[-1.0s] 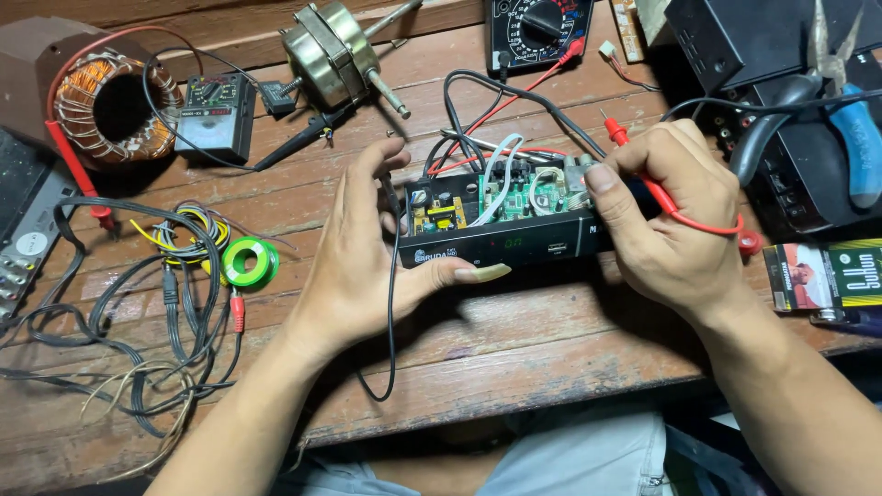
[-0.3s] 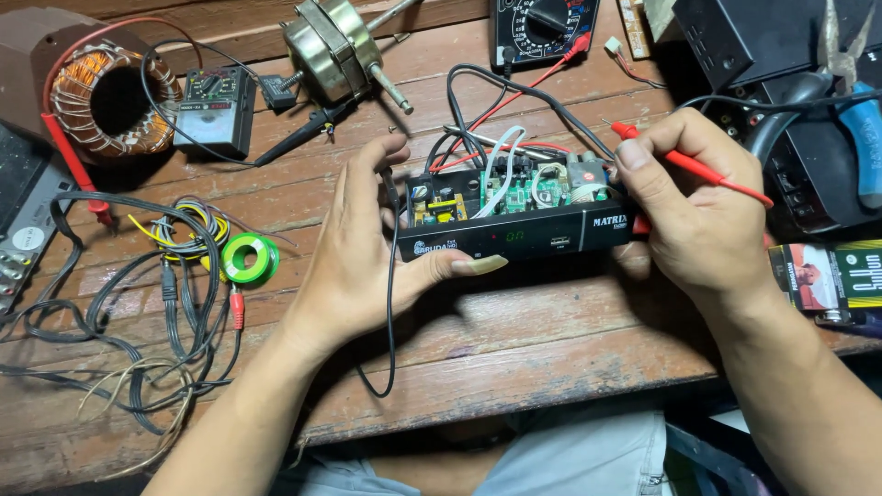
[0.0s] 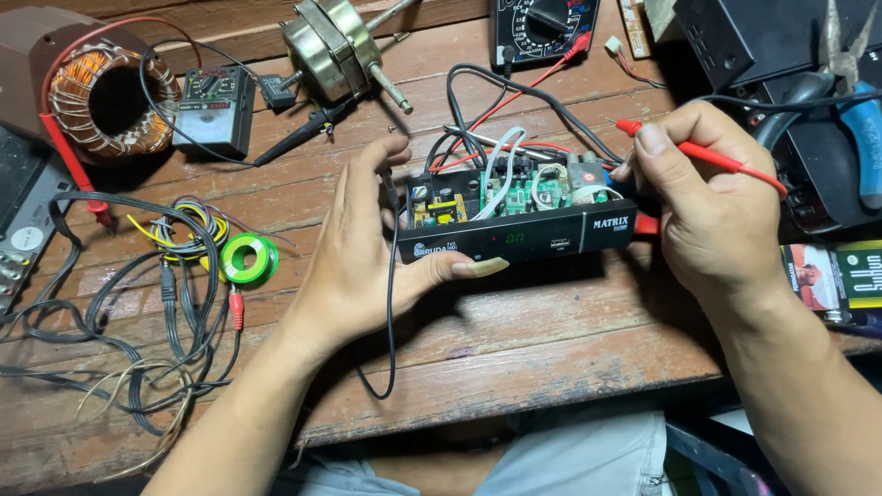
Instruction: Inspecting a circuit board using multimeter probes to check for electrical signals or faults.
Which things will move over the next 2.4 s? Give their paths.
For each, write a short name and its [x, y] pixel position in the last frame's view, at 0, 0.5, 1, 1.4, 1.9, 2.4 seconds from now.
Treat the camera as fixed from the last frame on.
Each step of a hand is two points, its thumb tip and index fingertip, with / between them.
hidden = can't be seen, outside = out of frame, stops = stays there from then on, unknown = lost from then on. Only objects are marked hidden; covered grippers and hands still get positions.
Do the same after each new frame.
red multimeter probe: [696, 152] [675, 180] [661, 192] [660, 185] [657, 187] [651, 189]
left hand: [469, 267]/[401, 146] [465, 271]/[404, 148] [469, 304]/[414, 151] [471, 323]/[423, 153] [483, 303]/[420, 154] [483, 310]/[418, 147]
right hand: [641, 132]/[638, 159] [608, 169]/[624, 188] [586, 173]/[619, 201] [595, 163]/[623, 196] [587, 170]/[619, 198] [584, 172]/[617, 203]

